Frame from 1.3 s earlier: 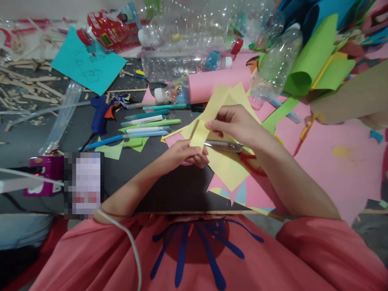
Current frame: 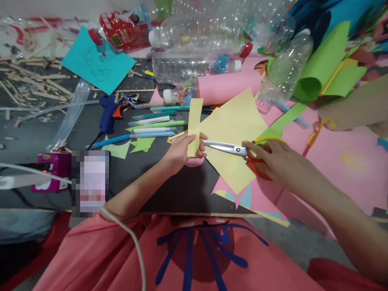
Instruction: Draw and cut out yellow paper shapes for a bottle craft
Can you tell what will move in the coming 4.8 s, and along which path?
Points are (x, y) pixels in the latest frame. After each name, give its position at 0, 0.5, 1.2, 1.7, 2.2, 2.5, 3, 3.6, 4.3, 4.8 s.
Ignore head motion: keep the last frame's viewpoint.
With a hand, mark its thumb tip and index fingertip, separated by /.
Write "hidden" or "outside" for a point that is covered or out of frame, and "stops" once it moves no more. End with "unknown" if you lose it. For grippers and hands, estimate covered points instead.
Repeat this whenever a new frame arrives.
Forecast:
folded yellow paper strip: (194, 129) (194, 128) (199, 131) (201, 132) (200, 134) (201, 133) (204, 137) (202, 150) (202, 155) (201, 156)
scissors with red and yellow handles: (245, 151) (267, 143) (248, 145) (245, 144) (246, 144) (246, 144) (250, 145) (252, 146) (270, 148) (278, 147)
left hand: (196, 135)/(203, 139) (197, 134)/(204, 139) (201, 140)/(204, 147) (206, 142)/(204, 152) (206, 142)/(211, 147) (205, 141)/(206, 153) (205, 138)/(201, 122) (202, 144)/(205, 128) (199, 148)/(210, 136) (201, 148)/(211, 135)
right hand: (261, 158)/(244, 147) (268, 152)/(261, 143) (239, 158)/(239, 145) (236, 157)/(238, 149) (237, 156)/(244, 153) (237, 157)/(242, 151) (242, 158)/(242, 151) (243, 158)/(243, 153) (273, 151)/(267, 146) (229, 136)/(228, 120)

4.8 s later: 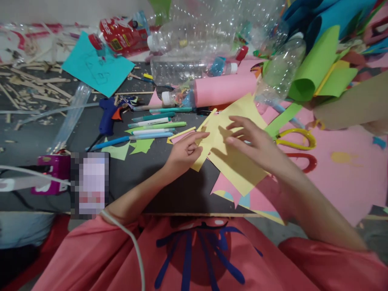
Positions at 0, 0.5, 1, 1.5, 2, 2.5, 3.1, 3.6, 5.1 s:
folded yellow paper strip: (200, 157) (195, 150) (196, 150) (200, 151) stops
black pen: hidden hidden hidden hidden hidden (216, 102) (257, 126) (229, 147) (232, 155)
pink paper flag on a yellow stick: (207, 120) (207, 120) (207, 120) (205, 119) (204, 117) (200, 113) (200, 109) stops
left hand: (200, 149)/(209, 136) (196, 140)/(201, 139) (195, 141)/(202, 140) (194, 146)/(207, 137) (198, 151)/(210, 140) (198, 151)/(209, 140) (197, 148)/(200, 145) (204, 169)/(209, 168) (206, 174)/(208, 162)
right hand: (226, 137)/(226, 121) (221, 134)/(219, 131) (229, 137)/(230, 137) (219, 113)/(214, 115) (219, 109)/(212, 106) (229, 103)/(216, 99) (260, 102)/(235, 119) (211, 141)/(203, 135) (203, 150)/(202, 154)

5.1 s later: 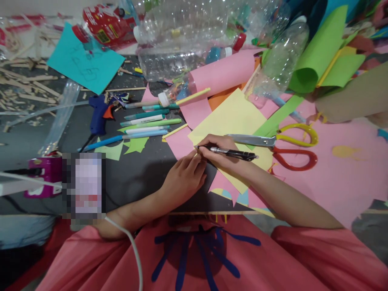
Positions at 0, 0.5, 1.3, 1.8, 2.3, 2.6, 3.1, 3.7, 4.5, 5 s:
black pen: (229, 153) (230, 154) (230, 154) (231, 154) (233, 153) (236, 153) (237, 152) (239, 151) (242, 148) (240, 147)
right hand: (199, 148)/(198, 152) (199, 148)/(198, 153) (202, 145)/(200, 150) (203, 144)/(202, 149) (204, 144)/(204, 149) (205, 143)/(207, 149) (207, 143)/(210, 150) (208, 142)/(212, 148) stops

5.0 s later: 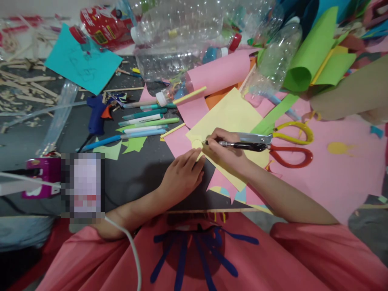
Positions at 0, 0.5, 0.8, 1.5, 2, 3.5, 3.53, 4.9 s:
black pen: (237, 145) (251, 149) (258, 133) (258, 131) (228, 152) (219, 151) stops
left hand: (199, 169)/(204, 158) (198, 168)/(203, 158) (197, 166)/(202, 156) (198, 166)/(203, 159) (193, 160)/(199, 155) (191, 165)/(200, 156) stops
right hand: (208, 142)/(212, 147) (221, 132)/(216, 133) (235, 120)/(232, 119) (238, 117)/(239, 116) (212, 139)/(208, 140) (210, 138)/(201, 135) stops

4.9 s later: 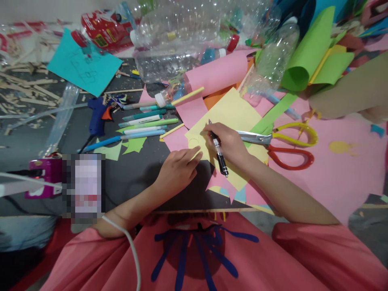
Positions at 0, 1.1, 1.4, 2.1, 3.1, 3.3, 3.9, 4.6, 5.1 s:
black pen: (219, 151) (235, 148) (233, 148) (234, 149) (241, 146) (238, 146) (241, 145) stops
right hand: (208, 138)/(201, 135) (203, 145)/(207, 148) (203, 146)/(206, 149) (205, 143)/(208, 147) (210, 141)/(215, 144) (209, 141)/(212, 144) (211, 140)/(216, 144) stops

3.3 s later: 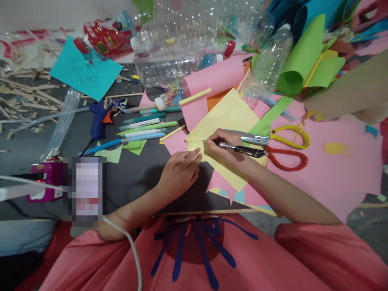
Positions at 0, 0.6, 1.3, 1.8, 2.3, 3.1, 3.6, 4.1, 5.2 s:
folded yellow paper strip: (196, 145) (197, 146) (197, 146) (197, 146) (198, 146) (199, 145) (197, 142) (198, 144) (196, 136)
black pen: (236, 148) (240, 147) (242, 144) (240, 144) (247, 141) (243, 136) (213, 146) (210, 148) (210, 148)
left hand: (195, 166)/(201, 156) (195, 167)/(202, 157) (195, 167)/(202, 157) (195, 167)/(202, 157) (194, 166)/(201, 157) (195, 165)/(202, 156) (193, 164)/(201, 153) (189, 153)/(195, 150) (202, 131)/(193, 140)
right hand: (208, 143)/(212, 146) (210, 142)/(215, 146) (211, 142)/(216, 147) (211, 142)/(216, 146) (213, 140)/(216, 143) (226, 123)/(223, 120) (206, 141)/(203, 139) (207, 141)/(211, 143) (234, 124)/(228, 121)

